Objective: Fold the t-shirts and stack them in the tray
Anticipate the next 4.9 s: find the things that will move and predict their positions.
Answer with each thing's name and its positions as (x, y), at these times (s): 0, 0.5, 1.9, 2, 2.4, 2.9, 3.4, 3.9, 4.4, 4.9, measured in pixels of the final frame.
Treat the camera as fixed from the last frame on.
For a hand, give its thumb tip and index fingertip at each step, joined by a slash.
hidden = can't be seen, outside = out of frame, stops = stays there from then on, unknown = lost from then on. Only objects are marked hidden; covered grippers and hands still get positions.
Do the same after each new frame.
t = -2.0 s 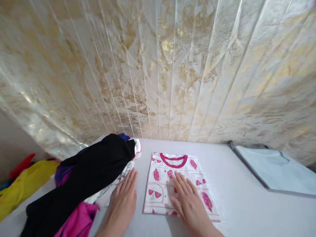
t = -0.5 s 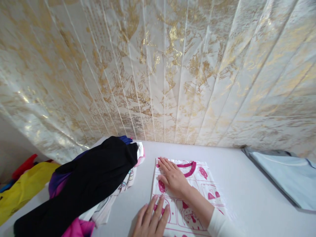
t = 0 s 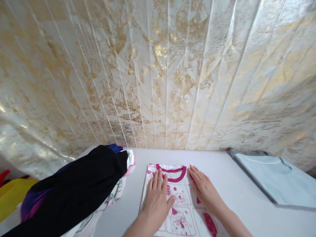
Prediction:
left hand: (173, 195)/(167, 175) (169, 187)/(164, 170) outside/(209, 207) outside/(210, 209) (206, 209)/(205, 191) (194, 202)/(193, 183) (185, 213)/(183, 186) (161, 192)/(160, 174) (163, 211)/(162, 188) (166, 184)/(160, 168)
right hand: (193, 181)/(188, 170) (185, 165)/(183, 167) (196, 169)/(194, 170) (198, 169)/(195, 169) (206, 215)/(203, 194) unknown

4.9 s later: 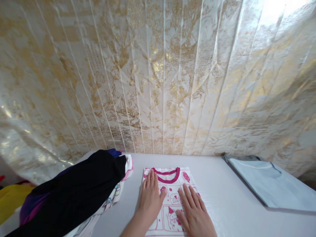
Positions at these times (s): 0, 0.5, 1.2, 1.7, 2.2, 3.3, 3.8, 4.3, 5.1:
white t-shirt with magenta print and collar: (171, 201) (171, 201) (171, 201) (171, 201) (171, 203) (287, 164) (280, 175) (278, 180) (280, 178)
left hand: (163, 188)/(157, 173) (163, 188)/(158, 173) (155, 196)/(157, 179) (145, 209)/(147, 191) (143, 209)/(143, 211) (269, 175)/(256, 151) (278, 200)/(272, 187) (270, 203)/(273, 197) (290, 222)/(275, 204)
right hand: (178, 209)/(178, 190) (173, 187)/(177, 172) (176, 190)/(178, 176) (179, 208)/(183, 189) (199, 198)/(198, 194) (311, 160)/(297, 156) unknown

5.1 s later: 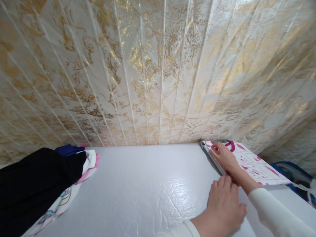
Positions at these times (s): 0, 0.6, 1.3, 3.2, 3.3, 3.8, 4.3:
white t-shirt with magenta print and collar: (244, 163) (243, 163) (244, 164) (234, 171) stops
black garment: (32, 183) (32, 183) (32, 183) (32, 183) (32, 183) (15, 203) outside
white cartoon t-shirt with pink sleeves: (59, 203) (59, 203) (59, 203) (59, 203) (59, 203) (59, 203) (56, 215)
left hand: (247, 204)/(237, 187) (243, 204)/(235, 190) (243, 207)/(235, 195) outside/(186, 206) (139, 220)/(145, 193) outside outside
right hand: (210, 150)/(211, 148) (210, 146)/(210, 148) (207, 148)/(207, 145) (211, 162)/(213, 149) (185, 169)/(186, 158) (126, 202)/(123, 186) (45, 222)/(51, 214)

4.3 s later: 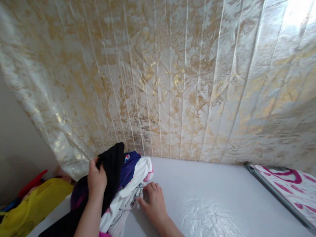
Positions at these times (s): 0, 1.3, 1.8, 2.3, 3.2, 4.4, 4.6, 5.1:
black garment: (103, 181) (115, 192) stops
white cartoon t-shirt with pink sleeves: (132, 201) hidden hidden (207, 229) (169, 217) (257, 235) (248, 220) (202, 206)
left hand: (104, 162)/(107, 157) (127, 178)/(128, 162) (131, 178)/(128, 163) (165, 183)/(166, 179) (116, 157)/(117, 155) (151, 179)/(146, 184) (130, 162)/(126, 166) (161, 185)/(161, 171)

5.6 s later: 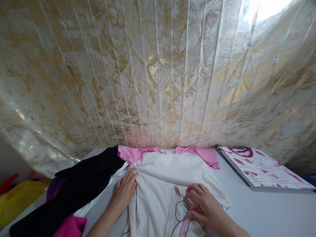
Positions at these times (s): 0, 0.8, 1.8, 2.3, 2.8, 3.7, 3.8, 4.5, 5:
white cartoon t-shirt with pink sleeves: (170, 184) (174, 174) (172, 171) (169, 155) (175, 142) (174, 192) (174, 193) (174, 197) (175, 197)
left hand: (132, 182)/(139, 173) (154, 192)/(164, 190) (119, 141)/(114, 142) unknown
right hand: (190, 208)/(186, 202) (225, 169)/(226, 167) unknown

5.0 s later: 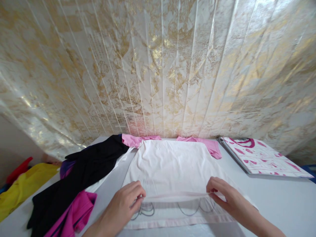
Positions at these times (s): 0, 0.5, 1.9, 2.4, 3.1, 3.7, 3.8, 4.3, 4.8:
left hand: (139, 201)/(142, 206) (138, 217)/(140, 224) (132, 230)/(145, 232) (167, 228)/(176, 229) (208, 224)/(215, 220) (226, 208)/(232, 205) (227, 208)/(231, 205) (229, 215)/(233, 211) (234, 221)/(238, 223)
right hand: (211, 196)/(211, 201) (218, 210)/(218, 218) (181, 211)/(168, 211) (203, 191)/(193, 186) (253, 212)/(235, 201) (240, 216)/(237, 212) (237, 214)/(235, 213) (241, 219)/(243, 227) (245, 204)/(242, 206)

